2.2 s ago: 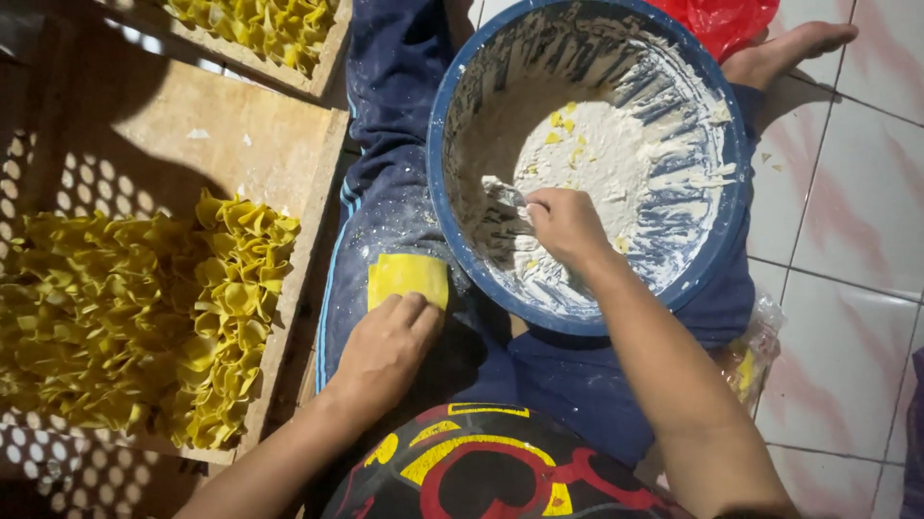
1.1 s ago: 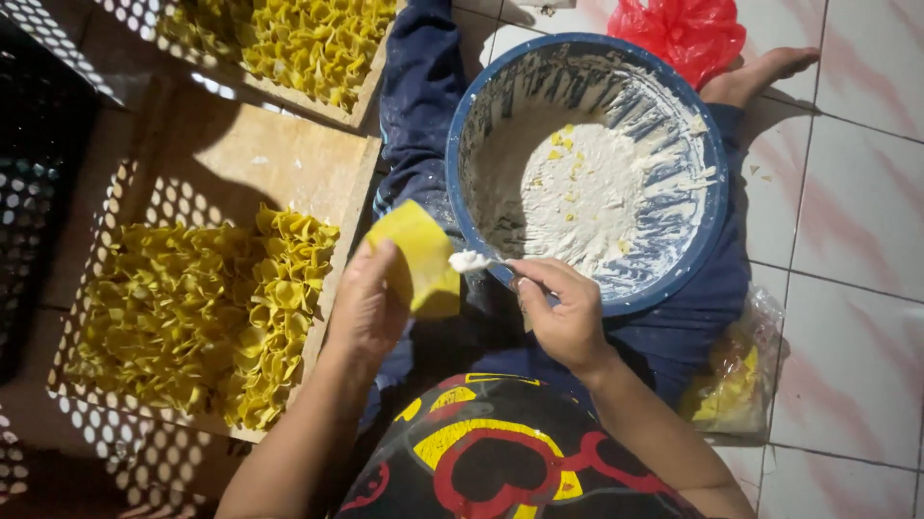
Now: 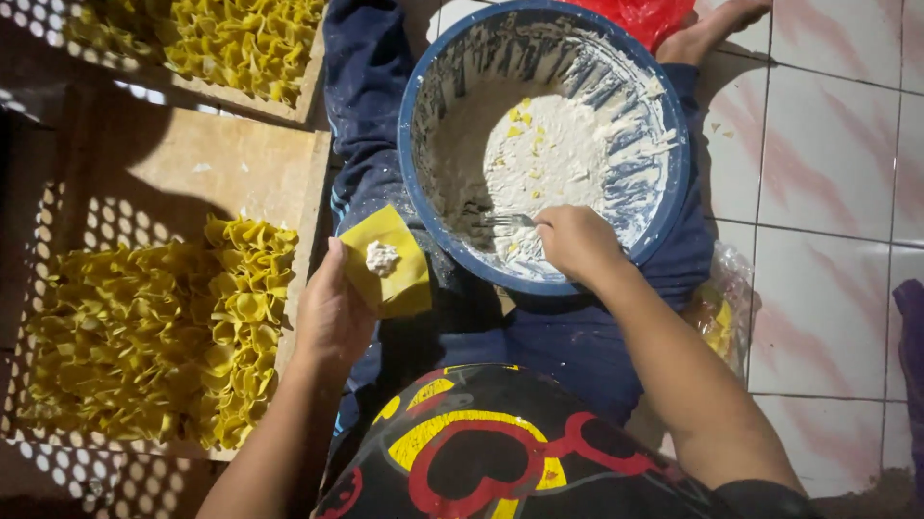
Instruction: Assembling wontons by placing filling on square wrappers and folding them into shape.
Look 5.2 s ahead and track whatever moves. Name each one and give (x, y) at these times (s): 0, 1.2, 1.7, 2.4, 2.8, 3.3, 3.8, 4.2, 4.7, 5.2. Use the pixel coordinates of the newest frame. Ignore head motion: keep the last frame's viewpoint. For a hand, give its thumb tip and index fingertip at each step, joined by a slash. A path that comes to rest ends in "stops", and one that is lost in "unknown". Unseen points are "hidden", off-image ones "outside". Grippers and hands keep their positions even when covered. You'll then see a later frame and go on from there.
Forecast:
metal fork: (525, 221) (501, 241) (533, 227) (490, 278) (515, 267) (491, 284) (519, 243) (524, 224) (531, 203) (518, 206)
yellow wonton wrapper: (383, 257) (445, 251) (440, 246) (479, 267) (477, 270) (470, 271) (482, 264) (489, 241) (519, 207) (512, 209)
left hand: (331, 240)/(368, 240) (399, 223)/(434, 236) (397, 212)/(429, 229) (470, 237)/(495, 254) (475, 266)/(482, 260) (480, 289)/(481, 268) (469, 263)/(473, 254) (478, 247)/(475, 234) (504, 230)/(522, 200) (508, 233)/(520, 216)
right hand: (545, 229)/(538, 227) (525, 248)/(511, 236) (547, 243)/(535, 229) (483, 271)/(480, 265) (496, 268)/(493, 256) (474, 286)/(475, 261) (513, 266)/(515, 259) (512, 236)/(504, 245) (520, 215)/(522, 216) (524, 214)/(514, 212)

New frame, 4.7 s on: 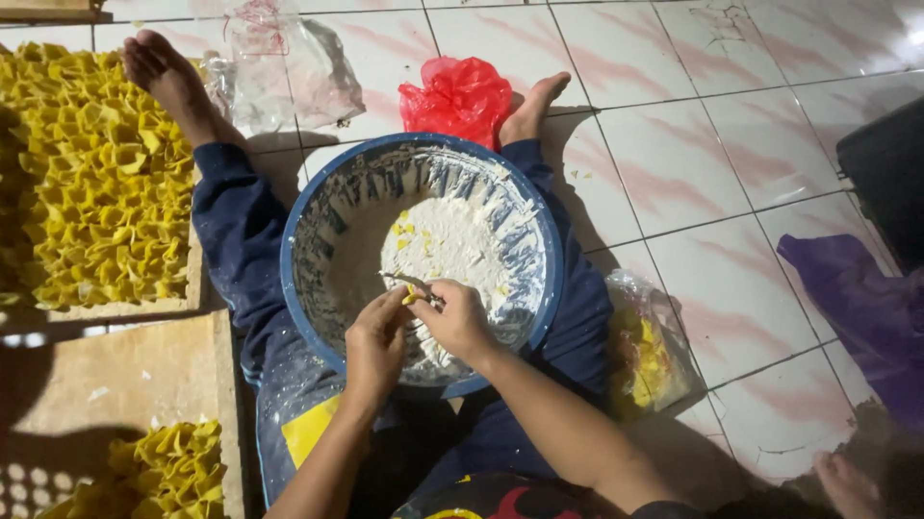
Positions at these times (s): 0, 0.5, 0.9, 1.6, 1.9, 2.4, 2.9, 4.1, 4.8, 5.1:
left hand: (403, 320)/(408, 290) (407, 322)/(411, 304) (405, 320)/(404, 306) (406, 330)/(405, 308) (406, 327)/(408, 308) (407, 325)/(408, 309) (411, 327)/(409, 307) (408, 322)/(403, 299) (397, 311)/(396, 299) (395, 310)/(392, 297)
right hand: (412, 302)/(415, 302) (414, 300)/(405, 302) (409, 290)/(406, 291) (409, 287)/(406, 291) (411, 287)/(406, 293) (408, 287)/(406, 293) (410, 286)/(408, 293) (411, 283)/(412, 290) (411, 286)/(410, 288) (410, 291)/(408, 290)

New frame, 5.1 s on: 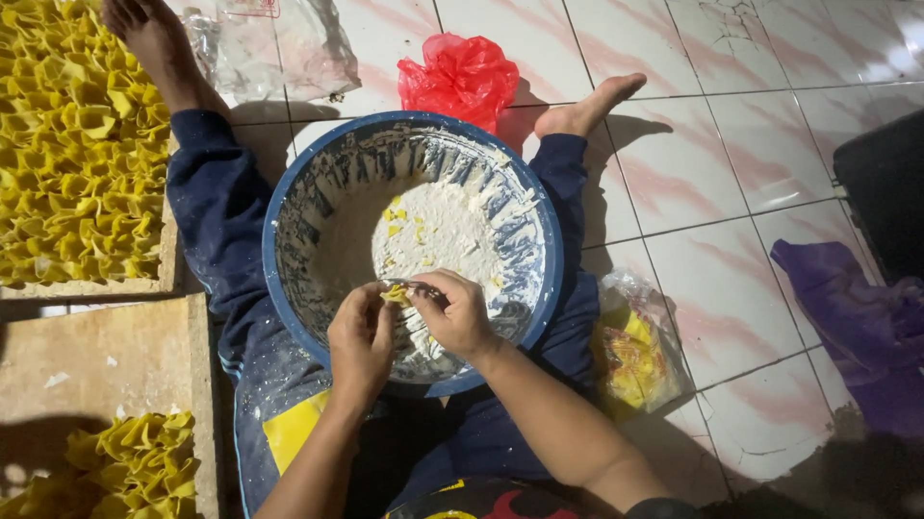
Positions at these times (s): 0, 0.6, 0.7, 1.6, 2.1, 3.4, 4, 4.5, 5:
metal fork: (420, 287) (422, 287) (422, 287) (422, 285) (417, 285) (425, 279) (429, 260) (424, 263) (411, 269)
yellow wonton wrapper: (396, 294) (403, 296) (404, 296) (401, 295) (400, 298) (401, 295) (203, 349) hidden hidden
left hand: (393, 306)/(390, 292) (404, 308)/(401, 300) (403, 308)/(401, 300) (403, 306)/(399, 303) (403, 306)/(396, 308) (402, 305)/(395, 305) (202, 355)/(204, 349) (77, 453)/(91, 448) (140, 430)/(116, 423)
right hand: (410, 288)/(407, 286) (414, 289)/(412, 287) (415, 289)/(411, 287) (413, 287)/(409, 288) (413, 284)/(409, 289) (413, 278)/(411, 278) (420, 268)/(426, 286) (416, 270)/(422, 287) (422, 285)/(420, 274)

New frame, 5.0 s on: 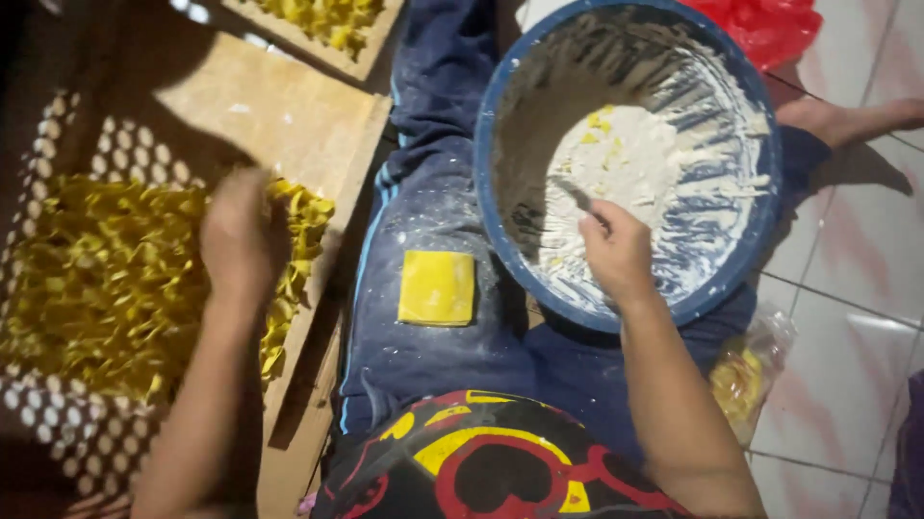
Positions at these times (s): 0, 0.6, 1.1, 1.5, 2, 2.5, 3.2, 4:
metal fork: (582, 200) (546, 198) (547, 221) (546, 205) (555, 226) (570, 234) (557, 249) (575, 263)
yellow wonton wrapper: (437, 287) (437, 287) (445, 275) (420, 230) (501, 218) (494, 205) (531, 244) (541, 255)
left hand: (284, 194)/(272, 176) (453, 308)/(454, 302) (453, 305)/(457, 296) (381, 213)/(394, 217) (479, 190)/(493, 186) (449, 182)/(474, 183) (531, 215)/(552, 233) (539, 256)/(541, 238)
right hand: (583, 223)/(585, 211) (556, 207)/(548, 209) (557, 228)/(549, 230) (561, 226)/(552, 217) (565, 249)/(562, 230) (589, 257)/(582, 234) (535, 255)/(542, 228) (554, 252)/(556, 236)

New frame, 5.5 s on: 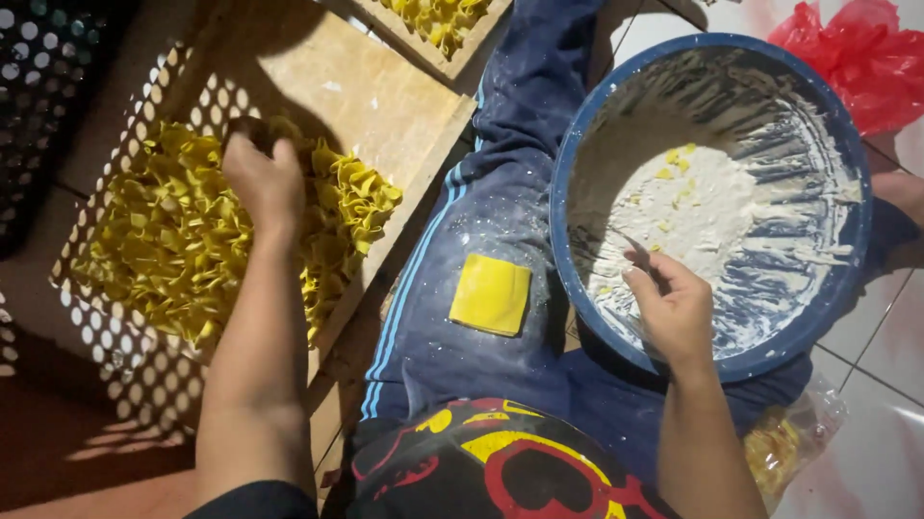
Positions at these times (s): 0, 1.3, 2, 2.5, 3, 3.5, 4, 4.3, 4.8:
metal fork: (638, 255) (603, 259) (597, 253) (594, 247) (594, 248) (602, 247) (576, 261) (594, 248) (638, 254)
yellow wonton wrapper: (491, 294) (511, 289) (521, 271) (568, 280) (556, 291) (504, 240) (550, 242) (530, 218) (543, 228)
yellow wonton wrapper: hidden hidden hidden (654, 285) (628, 310) (610, 270) (662, 298) stops
left hand: (283, 152)/(276, 140) (519, 327)/(518, 322) (503, 286)/(503, 288) (566, 278)/(569, 282) (549, 271)/(551, 281) (460, 198)/(492, 214) (509, 215)/(533, 219) (492, 191)/(517, 199) (507, 197)/(533, 188)
right hand: (627, 274)/(629, 259) (609, 271)/(598, 268) (612, 273)/(601, 281) (555, 290)/(572, 267) (565, 286)/(575, 267) (596, 282)/(593, 268) (592, 289)/(592, 261) (616, 287)/(611, 259) (639, 262)/(641, 247)

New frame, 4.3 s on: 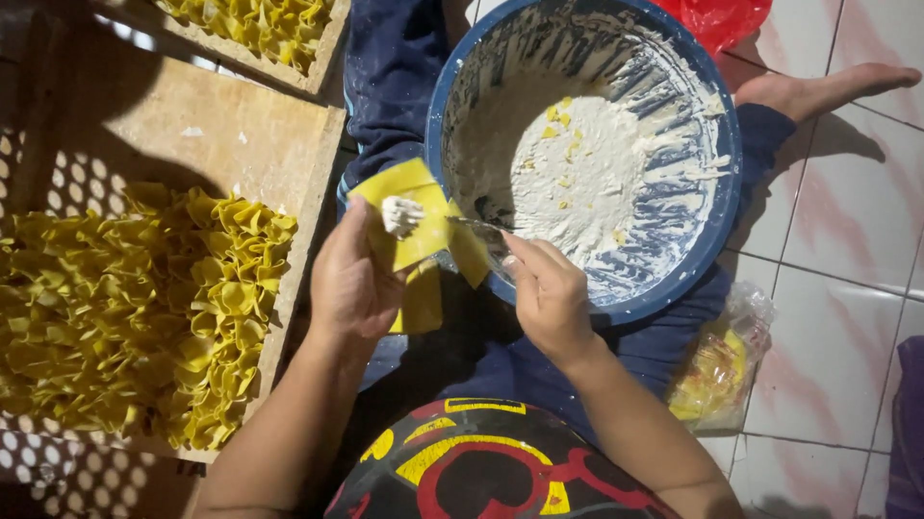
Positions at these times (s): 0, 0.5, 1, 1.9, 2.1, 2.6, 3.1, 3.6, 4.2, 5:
metal fork: (479, 225) (527, 218) (523, 195) (512, 242) (512, 263) (504, 315) (522, 316) (517, 269) (518, 284) (514, 267)
yellow wonton wrapper: (401, 215) (416, 220) (398, 218) (445, 233) (464, 239) (502, 278) (502, 286) (513, 295) (518, 297) (114, 200)
left hand: (357, 198)/(390, 198) (370, 201)/(404, 182) (350, 189)/(383, 199) (392, 202)/(432, 207) (416, 210)/(446, 212) (479, 244)/(510, 252) (505, 288)/(509, 263) (503, 289)/(507, 272) (502, 323)/(524, 293) (133, 225)/(137, 223)
right hand: (511, 257)/(497, 231) (531, 226)/(527, 211) (539, 204)/(531, 204) (542, 256)/(529, 240) (508, 282)/(528, 236) (509, 305)/(500, 289) (514, 305)/(508, 294) (530, 293)/(520, 281) (509, 295)/(512, 290) (510, 277)/(519, 266)

